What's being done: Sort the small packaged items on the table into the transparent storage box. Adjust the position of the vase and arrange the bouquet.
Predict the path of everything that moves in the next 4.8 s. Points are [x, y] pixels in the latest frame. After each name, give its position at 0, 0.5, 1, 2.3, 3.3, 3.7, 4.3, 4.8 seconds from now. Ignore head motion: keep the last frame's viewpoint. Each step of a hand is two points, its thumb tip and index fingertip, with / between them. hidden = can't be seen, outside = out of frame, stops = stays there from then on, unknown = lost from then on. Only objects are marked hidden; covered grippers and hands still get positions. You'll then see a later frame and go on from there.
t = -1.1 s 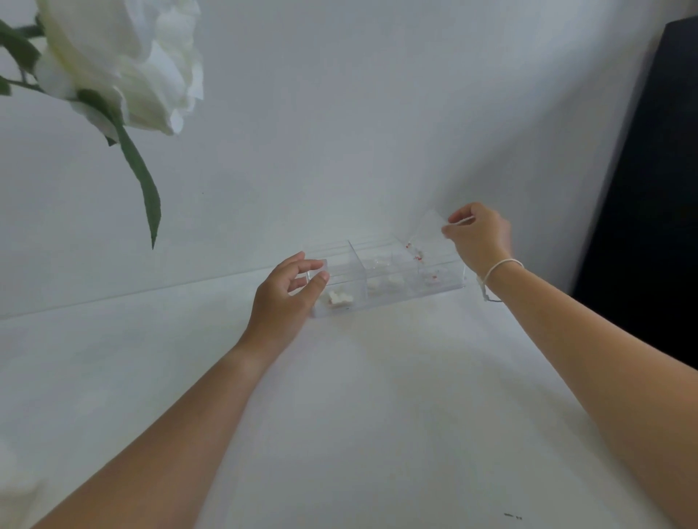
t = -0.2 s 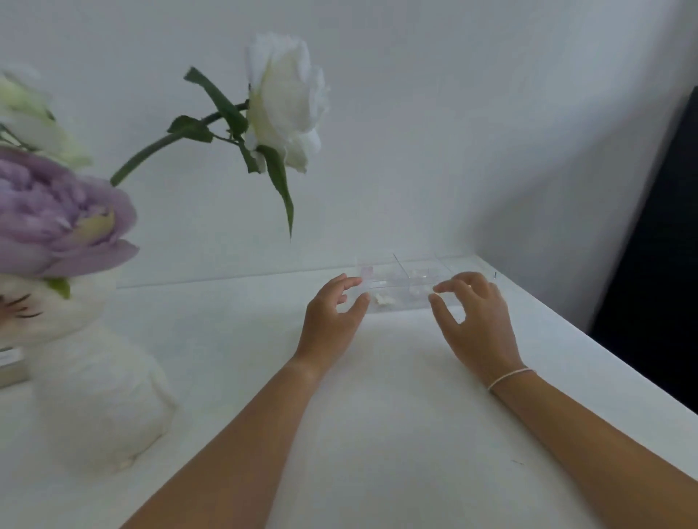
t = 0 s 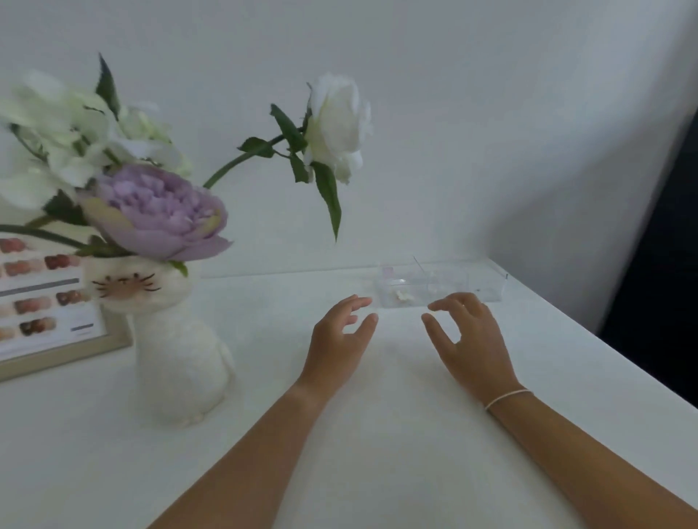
white cat-shaped vase with flowers: [174, 349] [174, 349] [174, 349] [235, 291] [283, 259] stops
white artificial rose: [336, 128] [336, 128] [336, 128] [376, 116] [395, 129] stops
white and pale green artificial rose: hidden outside outside outside [120, 169] stops
left hand: [374, 314]/[373, 297] [227, 443]/[237, 418] [123, 395]/[123, 363] [227, 325]/[221, 286] [278, 284]/[273, 258] [276, 285]/[271, 258] [268, 279]/[250, 251] [130, 207]/[81, 197]
right hand: [425, 319]/[430, 312] [299, 401]/[313, 361] [161, 417]/[212, 332] [253, 330]/[262, 289] [298, 289]/[306, 260] [295, 289]/[304, 260] [299, 282]/[318, 253] [381, 175]/[424, 160]

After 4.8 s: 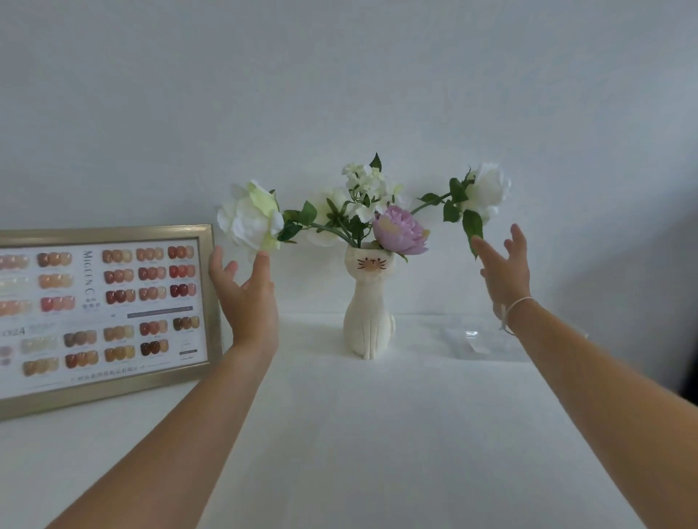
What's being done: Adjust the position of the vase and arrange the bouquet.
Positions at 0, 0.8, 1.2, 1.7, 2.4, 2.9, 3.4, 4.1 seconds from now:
white artificial rose: [485, 191] [479, 211] [479, 216] [474, 204] [469, 133] [423, 154] [413, 194] [428, 203]
white and pale green artificial rose: [250, 216] [322, 212] [324, 212] [325, 210] [318, 214] [320, 212] stops
left hand: [263, 252]/[219, 240] [325, 210]/[297, 189] [326, 218]/[301, 192] [326, 217]/[303, 191] [318, 213]/[298, 184] [322, 221]/[305, 192] [323, 221]/[308, 192] [317, 228]/[303, 198]
right hand: [475, 236]/[512, 223] [445, 212]/[465, 197] [473, 226]/[497, 223] [463, 219]/[474, 216] [475, 163]/[470, 157] [450, 171]/[459, 177] [426, 215]/[423, 207] [445, 218]/[442, 195]

